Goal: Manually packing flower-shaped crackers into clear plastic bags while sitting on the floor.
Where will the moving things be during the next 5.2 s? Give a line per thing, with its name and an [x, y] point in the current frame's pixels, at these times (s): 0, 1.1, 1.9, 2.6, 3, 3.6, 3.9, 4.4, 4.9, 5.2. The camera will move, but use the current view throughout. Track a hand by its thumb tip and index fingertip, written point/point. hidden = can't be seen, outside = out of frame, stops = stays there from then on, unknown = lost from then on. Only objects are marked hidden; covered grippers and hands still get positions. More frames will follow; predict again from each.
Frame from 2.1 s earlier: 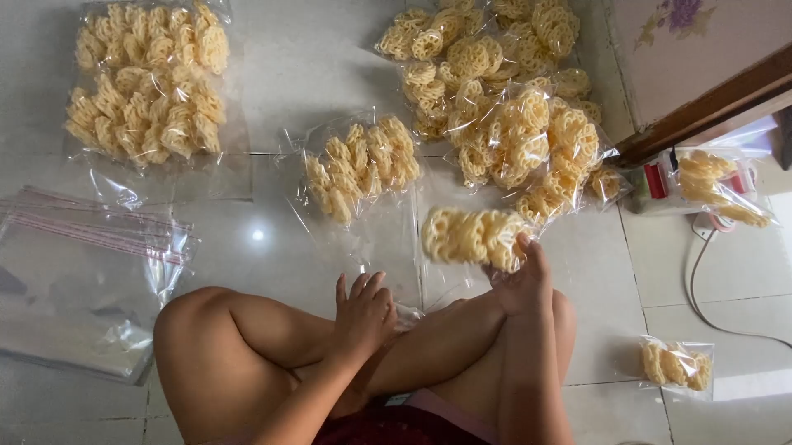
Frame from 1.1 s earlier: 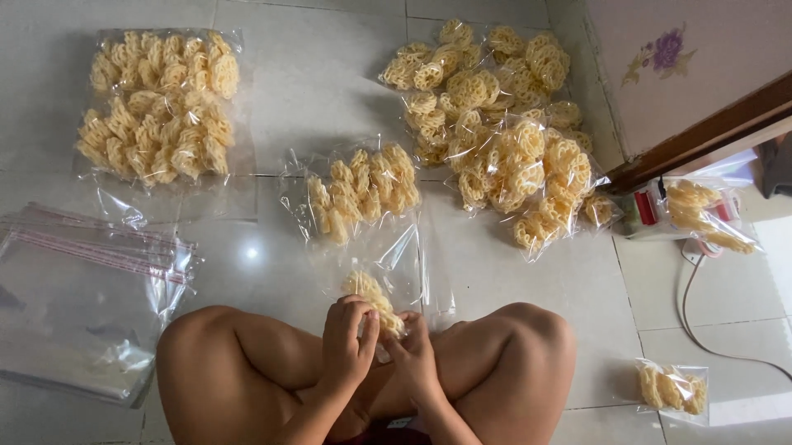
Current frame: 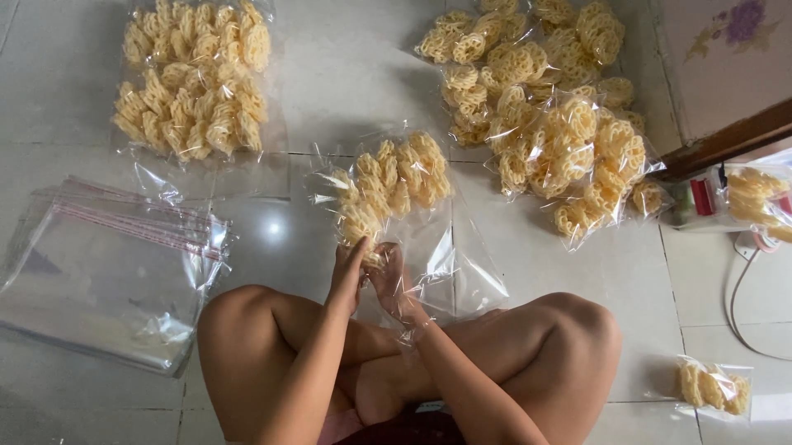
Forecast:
large clear plastic bag of cracker packets: [406, 229] [392, 227] [359, 248] [381, 248] [390, 246] [385, 242] [385, 242] [382, 247] stops
small packet of flower crackers: [363, 226] [326, 216] [294, 274] [314, 265] [318, 257] [304, 242] [308, 246] [320, 267] [309, 274] [310, 270]
left hand: [370, 230]/[344, 233] [356, 252]/[376, 271] [397, 282]/[396, 313] [315, 218]/[293, 225] [358, 261]/[354, 218] [362, 269]/[363, 230] [363, 258]/[360, 221] [354, 247]/[352, 216] [359, 234]/[353, 206] [374, 246]/[363, 202]
right hand: [363, 268]/[373, 252] [353, 264]/[350, 234] [339, 277]/[338, 265] [347, 282]/[347, 263] [341, 290]/[345, 275] [363, 270]/[352, 263] [374, 254]/[384, 236] [373, 253]/[365, 237] [396, 240]/[392, 235] [377, 248]/[375, 224]

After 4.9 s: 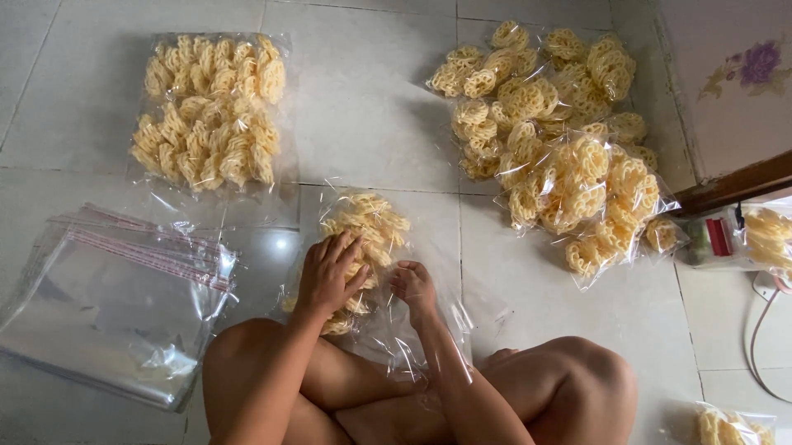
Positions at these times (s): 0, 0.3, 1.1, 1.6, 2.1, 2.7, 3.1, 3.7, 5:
large clear plastic bag of cracker packets: [384, 284] [388, 284] [369, 289] [369, 286] [381, 287] [400, 255] [389, 250] [385, 236] [388, 239]
small packet of flower crackers: [317, 311] [317, 308] [296, 273] [296, 273] [296, 273] [317, 227] [319, 222] [322, 215] [322, 215]
left hand: [367, 267]/[362, 238] [382, 280]/[372, 233] [418, 244]/[418, 244] [422, 244]/[417, 232] [457, 273]/[461, 263] [380, 219]/[373, 189] [375, 199]/[366, 170] [368, 242]/[358, 213] unknown
right hand: [404, 270]/[400, 264] [384, 278]/[383, 255] [398, 262]/[388, 265] [405, 250]/[416, 230] [417, 239]/[419, 228] [350, 305]/[350, 302] [416, 260]/[420, 251] [501, 343]/[486, 321] [786, 261]/outside

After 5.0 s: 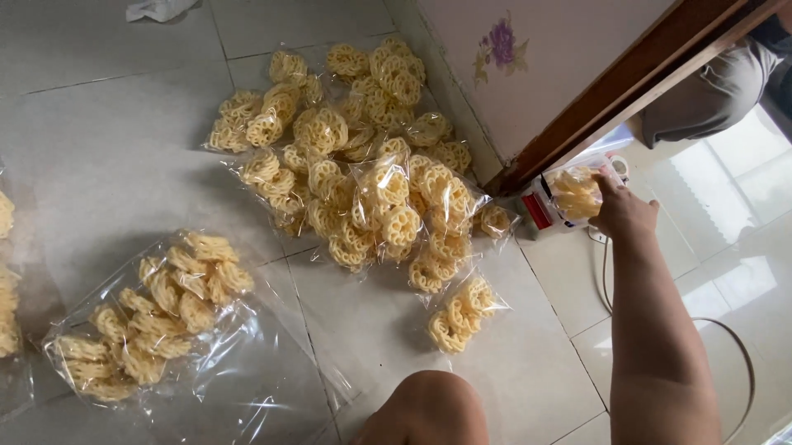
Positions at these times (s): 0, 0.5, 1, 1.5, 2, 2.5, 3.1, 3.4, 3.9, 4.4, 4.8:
small packet of flower crackers: [578, 194] [556, 233] outside outside outside outside outside [316, 403] [315, 420] [323, 415] [324, 408]
right hand: [593, 218]/[596, 176] [578, 253]/[602, 215] outside outside outside outside outside [341, 415]/[324, 396] [344, 401]/[315, 422] [349, 401]/[319, 419] [355, 401]/[323, 407]

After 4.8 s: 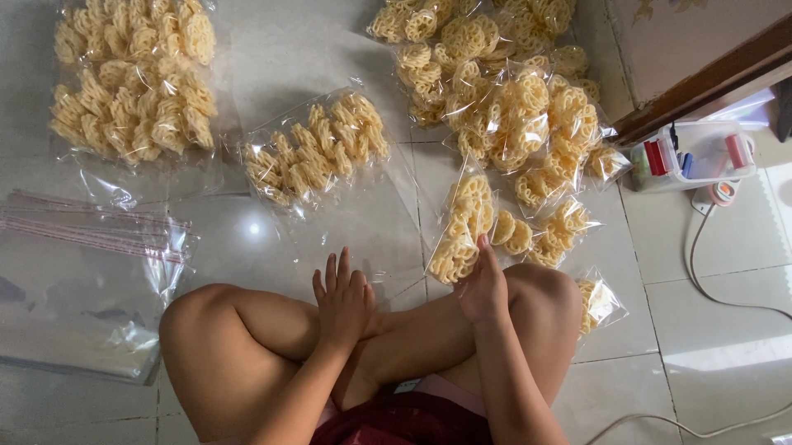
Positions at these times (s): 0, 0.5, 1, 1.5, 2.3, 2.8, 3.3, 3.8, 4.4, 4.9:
small packet of flower crackers: [463, 227] [418, 332] [401, 296] [373, 278] [370, 224] [365, 218] [364, 204] [351, 184] [351, 174] [354, 169]
left hand: [366, 286]/[360, 284] [346, 272]/[341, 274] [341, 271]/[335, 273] [346, 272]/[339, 275] [347, 277]/[343, 273] [309, 257]/[290, 252] [339, 248]/[334, 253] [378, 291]/[387, 297] [334, 169]/[330, 147] [370, 201]/[369, 164]
right hand: [486, 230]/[454, 235] [424, 300]/[424, 317] [413, 278]/[416, 285] [382, 253]/[385, 247] [390, 245]/[402, 221] [343, 224]/[334, 204] [367, 209]/[356, 204] [350, 189]/[344, 179] [357, 213]/[364, 196] [360, 213]/[372, 177]

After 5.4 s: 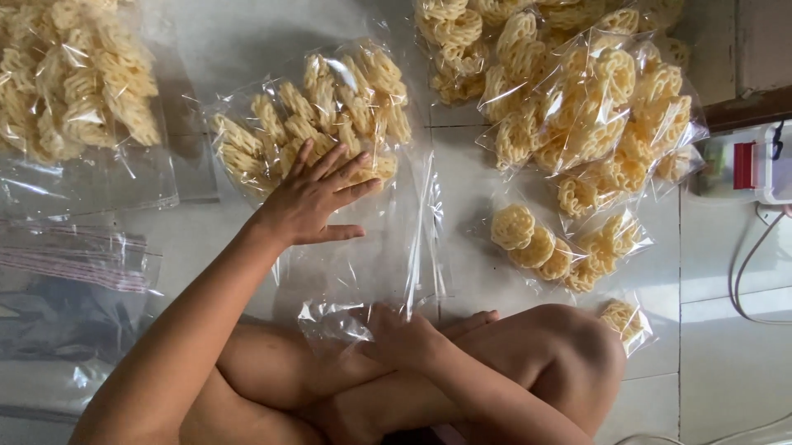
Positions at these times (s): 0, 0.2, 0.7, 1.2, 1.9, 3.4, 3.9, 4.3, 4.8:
large clear plastic bag of cracker packets: [340, 188] [337, 188] [334, 179] [329, 182] [329, 192] [348, 232] stops
small packet of flower crackers: [361, 173] [348, 186] stops
small packet of flower crackers: [622, 323] [622, 323] [622, 323] [622, 323] [622, 323] [709, 277] [404, 318] [381, 319] [375, 334]
left hand: [362, 231]/[377, 179] [271, 219]/[263, 190] [222, 226]/[188, 220] [222, 228]/[186, 223] [227, 229]/[191, 224] [264, 328]/[277, 319] [410, 390]/[388, 330] [384, 382]/[364, 329] [379, 387]/[366, 335]
right hand: [349, 340]/[358, 307] [350, 357]/[366, 357] [352, 357]/[323, 326] [348, 366]/[332, 341] [360, 358]/[354, 343] [683, 322]/[772, 319] [416, 406]/[442, 292] [419, 349]/[401, 321] [398, 375]/[392, 350]

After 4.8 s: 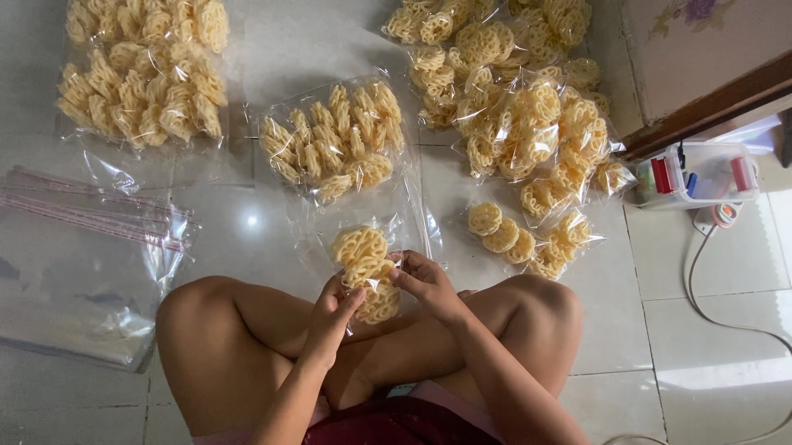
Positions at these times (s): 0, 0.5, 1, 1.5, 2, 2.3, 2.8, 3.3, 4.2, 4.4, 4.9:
small packet of flower crackers: [368, 273] [367, 274] [348, 280] [353, 286] [351, 287] [351, 287] [352, 287] [351, 288] [341, 282] [344, 279] [330, 272]
left hand: [368, 287]/[361, 264] [366, 294]/[354, 266] [353, 290]/[348, 279] [358, 295]/[354, 282] [356, 296]/[351, 284] [356, 296]/[351, 284] [358, 297]/[353, 284] [358, 297]/[353, 285] [340, 294]/[337, 280] [352, 294]/[345, 277] [328, 278]/[332, 270]
right hand: [383, 271]/[379, 264] [393, 273]/[384, 268] [388, 270]/[379, 260] [388, 271]/[381, 260] [385, 272]/[380, 260] [385, 273]/[380, 262] [385, 273]/[380, 262] [385, 273]/[380, 262] [384, 278]/[374, 265] [375, 296]/[371, 285] [386, 285]/[379, 251]

